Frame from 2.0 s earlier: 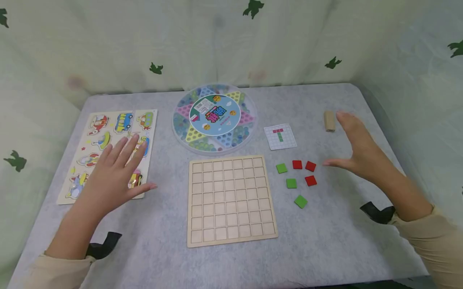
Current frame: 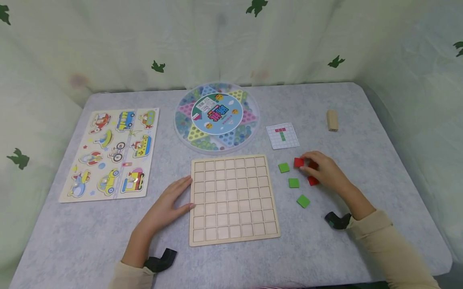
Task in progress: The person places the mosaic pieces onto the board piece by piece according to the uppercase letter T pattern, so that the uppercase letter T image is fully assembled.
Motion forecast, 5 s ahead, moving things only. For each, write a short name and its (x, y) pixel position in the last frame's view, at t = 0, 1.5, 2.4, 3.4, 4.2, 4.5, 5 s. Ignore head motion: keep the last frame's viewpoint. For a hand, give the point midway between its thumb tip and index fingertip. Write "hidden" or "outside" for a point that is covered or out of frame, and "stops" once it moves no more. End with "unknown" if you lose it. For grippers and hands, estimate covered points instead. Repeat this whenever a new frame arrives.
red square tile: (299, 162) (222, 174) stops
red square tile: (313, 165) (313, 165) (313, 165) (313, 165) (312, 165) (312, 165) (301, 149)
right hand: (294, 164) (215, 174) (217, 171) (296, 164) (306, 165) (306, 165) (295, 151)

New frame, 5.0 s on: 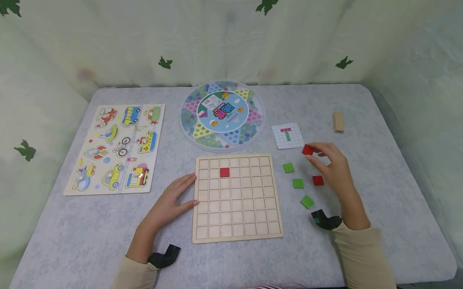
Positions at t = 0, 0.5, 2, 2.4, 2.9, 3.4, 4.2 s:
red square tile: (307, 150) (255, 148) (235, 172) stops
right hand: (301, 151) (248, 150) (243, 162) (280, 165) (301, 173) (310, 177) (308, 178)

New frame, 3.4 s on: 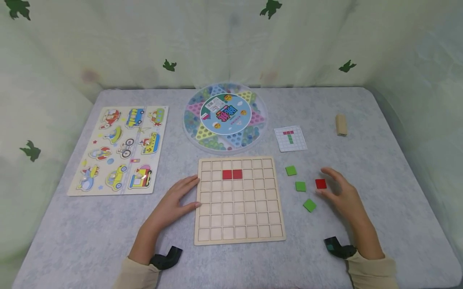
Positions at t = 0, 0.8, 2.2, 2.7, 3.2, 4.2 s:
red square tile: (320, 184) (319, 180) (248, 173) stops
right hand: (313, 180) (311, 181) (241, 173) (243, 172) (275, 168) (283, 171)

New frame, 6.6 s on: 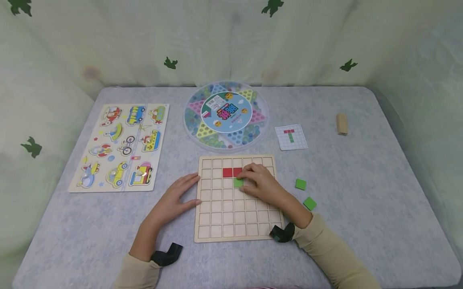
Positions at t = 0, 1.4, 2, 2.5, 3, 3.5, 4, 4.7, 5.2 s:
green square tile: (300, 184) (300, 184) (301, 184) (288, 177) (247, 191) (240, 194) stops
right hand: (231, 183) (289, 182) (294, 184) (281, 179) (239, 192) (231, 195) (231, 194) (257, 190) (292, 197)

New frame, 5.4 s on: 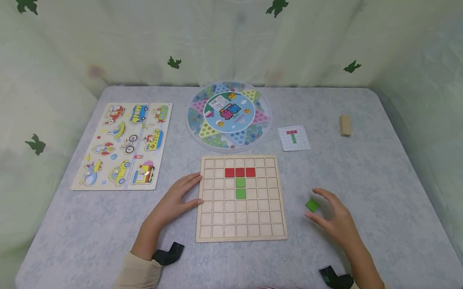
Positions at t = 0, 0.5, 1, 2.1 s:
green square tile: (313, 206) (313, 206) (311, 205) (244, 205)
right hand: (303, 203) (304, 205) (302, 204) (235, 207)

